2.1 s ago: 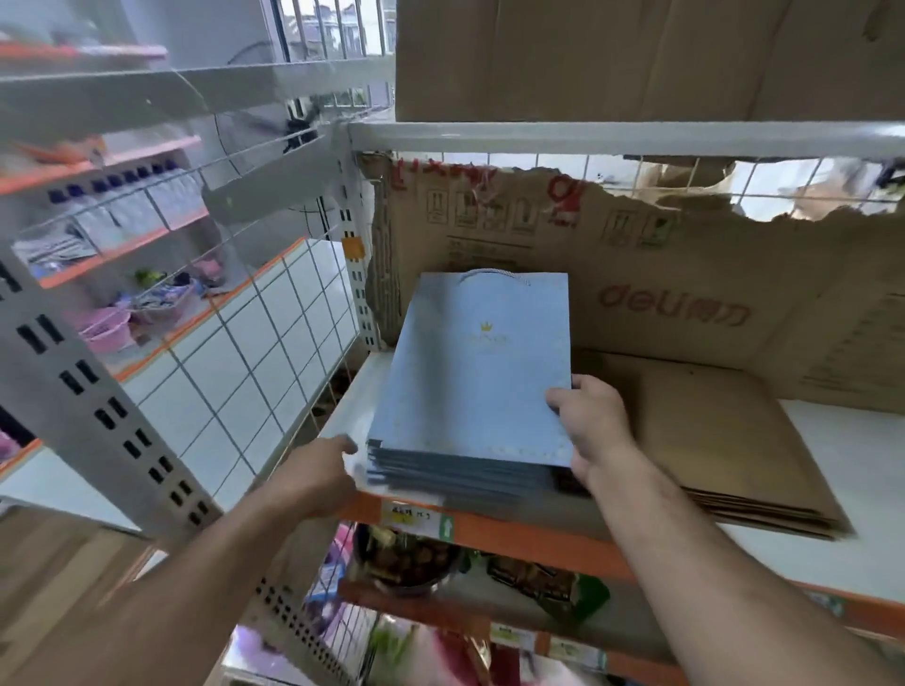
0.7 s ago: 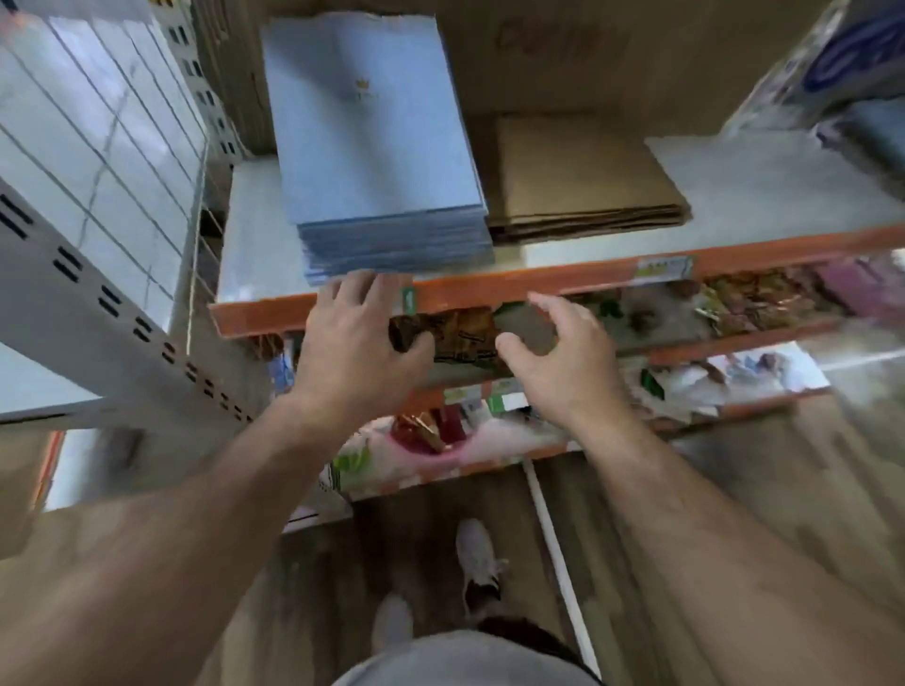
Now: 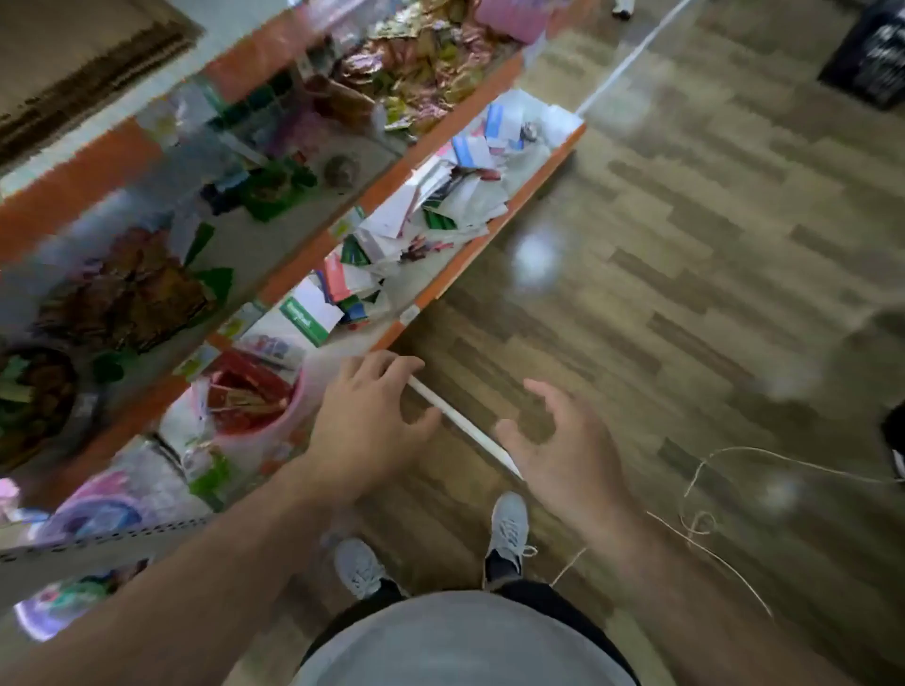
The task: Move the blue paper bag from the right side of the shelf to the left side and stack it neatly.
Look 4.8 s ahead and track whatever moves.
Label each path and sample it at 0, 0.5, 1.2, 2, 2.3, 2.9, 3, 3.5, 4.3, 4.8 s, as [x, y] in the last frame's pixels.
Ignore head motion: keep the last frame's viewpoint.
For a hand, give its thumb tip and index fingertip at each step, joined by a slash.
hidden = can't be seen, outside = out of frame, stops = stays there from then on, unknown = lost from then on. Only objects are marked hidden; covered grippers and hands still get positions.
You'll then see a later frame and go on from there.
left hand: [445, 396]/[431, 348] [646, 250]/[629, 213] outside outside outside outside outside outside outside outside
right hand: [502, 415]/[522, 374] [690, 276]/[703, 251] outside outside outside outside outside outside outside outside

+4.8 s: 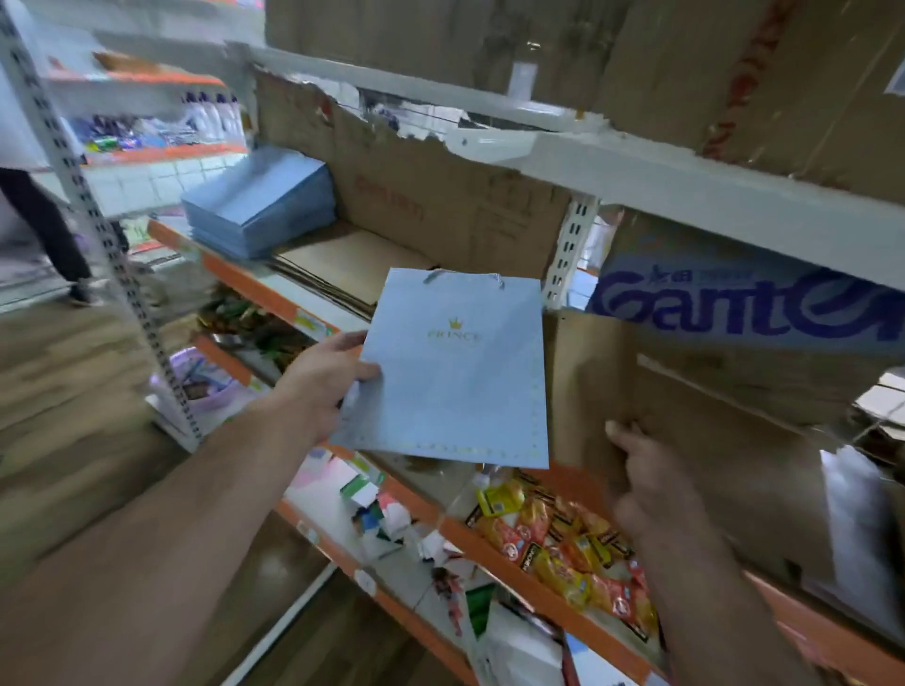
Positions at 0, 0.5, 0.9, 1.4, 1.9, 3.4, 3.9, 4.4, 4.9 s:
blue paper bag: [450, 365] [311, 319] [302, 265] [290, 230] [291, 224] [292, 206] [308, 217] stops
brown paper bag: [587, 392] [430, 322] [403, 268] [387, 260] [380, 277] [336, 251] stops
left hand: [380, 381]/[380, 343] [233, 324]/[235, 292] [241, 251]/[243, 231] [236, 213]/[240, 198] [225, 195]/[232, 178] [218, 170]/[225, 156] [227, 177]/[236, 174] [229, 199]/[251, 186] [169, 335]/[204, 324]
right hand: [601, 421]/[601, 400] [434, 334]/[431, 314] [410, 270]/[409, 255] [392, 260]/[398, 248] [366, 270]/[396, 274] [251, 266]/[277, 276] [264, 278]/[280, 277] [236, 254]/[266, 249] [139, 374]/[175, 377]

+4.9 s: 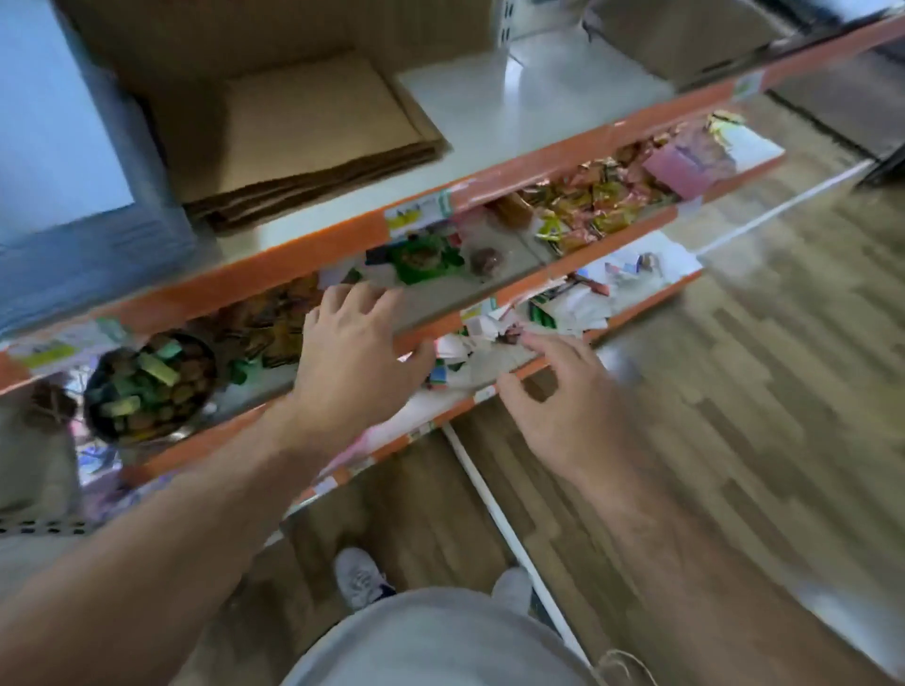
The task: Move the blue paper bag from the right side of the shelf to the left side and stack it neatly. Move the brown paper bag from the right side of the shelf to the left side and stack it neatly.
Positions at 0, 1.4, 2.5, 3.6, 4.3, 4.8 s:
brown paper bag: hidden outside outside [749, 21] [750, 11] [715, 14]
left hand: [427, 340]/[405, 303] [897, 222]/[876, 199] outside outside outside outside
right hand: [505, 374]/[516, 338] outside outside outside outside outside

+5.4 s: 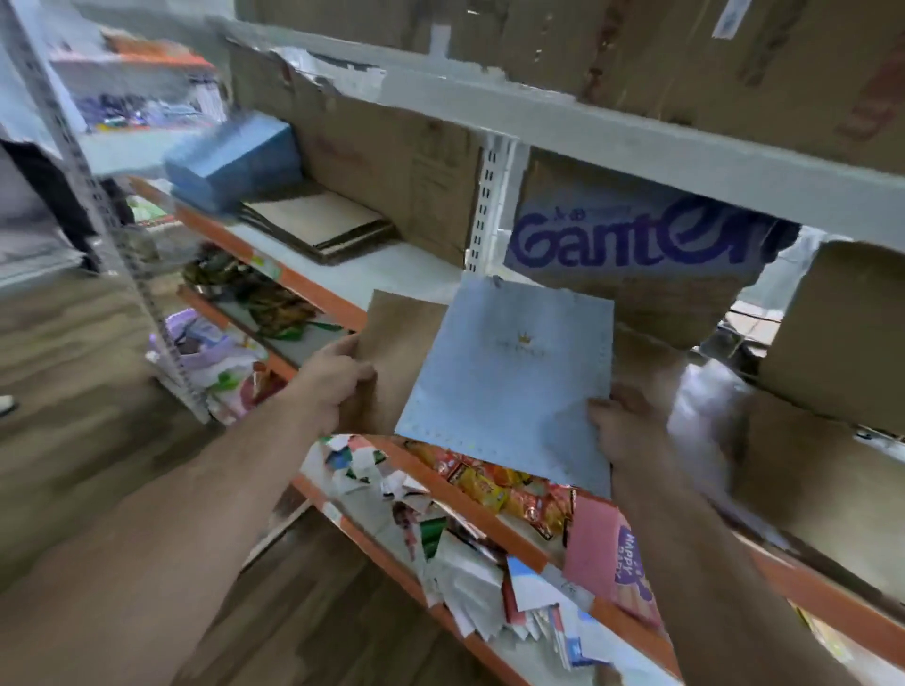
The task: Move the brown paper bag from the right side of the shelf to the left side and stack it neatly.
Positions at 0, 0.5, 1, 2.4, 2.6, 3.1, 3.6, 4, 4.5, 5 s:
blue paper bag: [516, 379] [349, 309] [324, 224] [291, 200] [288, 200] [247, 165] [187, 125] [191, 122] [198, 127] [176, 114]
brown paper bag: [397, 361] [234, 313] [234, 213] [270, 176] [249, 174] stops
left hand: [369, 375]/[384, 344] [212, 322]/[210, 292] [217, 227]/[219, 206] [262, 187]/[274, 188] [244, 189]/[261, 185] [196, 160]/[212, 149] [149, 185]/[164, 172] [155, 194]/[169, 185] [156, 192]/[168, 183] [156, 144]/[172, 132]
right hand: [586, 411]/[576, 397] [400, 318]/[400, 311] [364, 230]/[361, 224] [323, 223]/[325, 217] [317, 222]/[321, 218] [282, 190]/[280, 183] [222, 154]/[219, 146] [221, 143]/[232, 141] [219, 155]/[244, 159] [188, 160]/[214, 160]

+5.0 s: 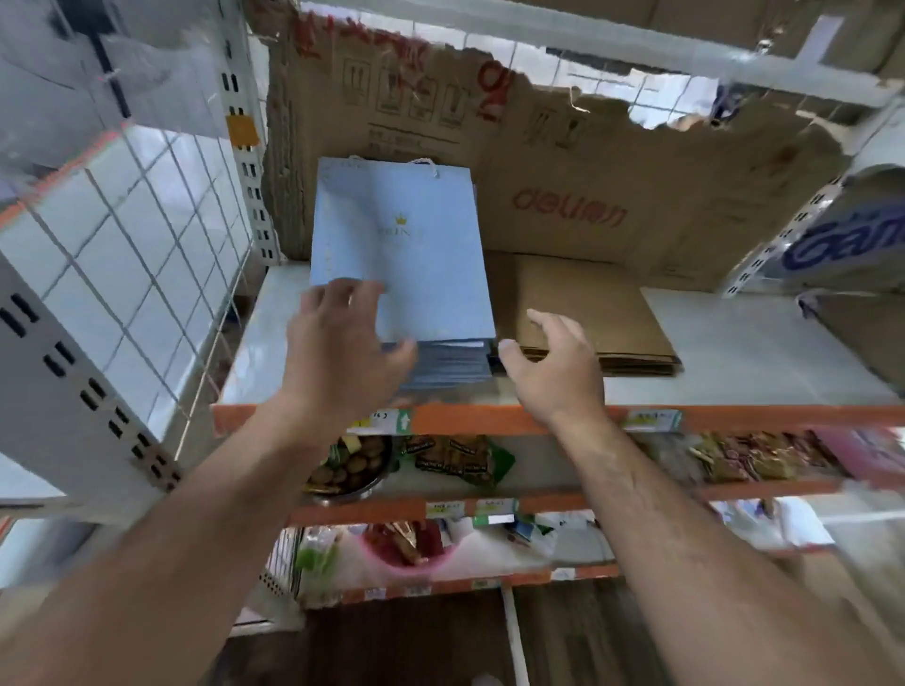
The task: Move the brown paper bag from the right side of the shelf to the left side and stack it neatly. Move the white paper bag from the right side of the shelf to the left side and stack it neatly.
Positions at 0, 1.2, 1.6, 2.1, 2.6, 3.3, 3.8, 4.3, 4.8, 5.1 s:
left hand: [407, 335]/[377, 287] outside outside outside outside outside outside outside outside outside
right hand: [510, 337]/[527, 311] outside outside outside outside outside outside outside outside outside

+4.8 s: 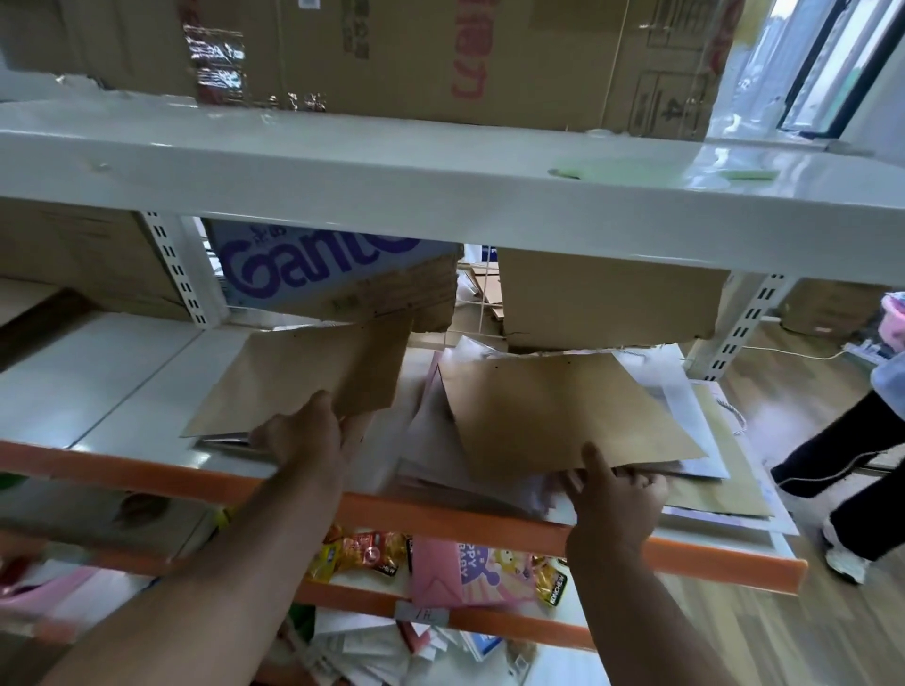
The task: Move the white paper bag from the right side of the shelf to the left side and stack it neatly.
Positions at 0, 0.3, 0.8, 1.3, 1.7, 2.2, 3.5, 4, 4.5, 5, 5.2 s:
brown paper bag: [308, 378] [300, 369] [297, 364] [160, 389] outside outside outside outside outside hidden hidden
brown paper bag: [563, 413] [554, 418] [542, 399] [413, 385] [186, 399] outside outside outside outside outside outside
left hand: [327, 387]/[309, 408] [294, 393]/[262, 416] [313, 417]/[304, 399] [200, 462]/[177, 443] outside outside outside outside outside outside outside
right hand: [578, 442]/[615, 450] [567, 447]/[567, 442] [549, 450]/[556, 434] [413, 438]/[419, 434] [157, 455]/[163, 451] outside outside outside outside outside outside

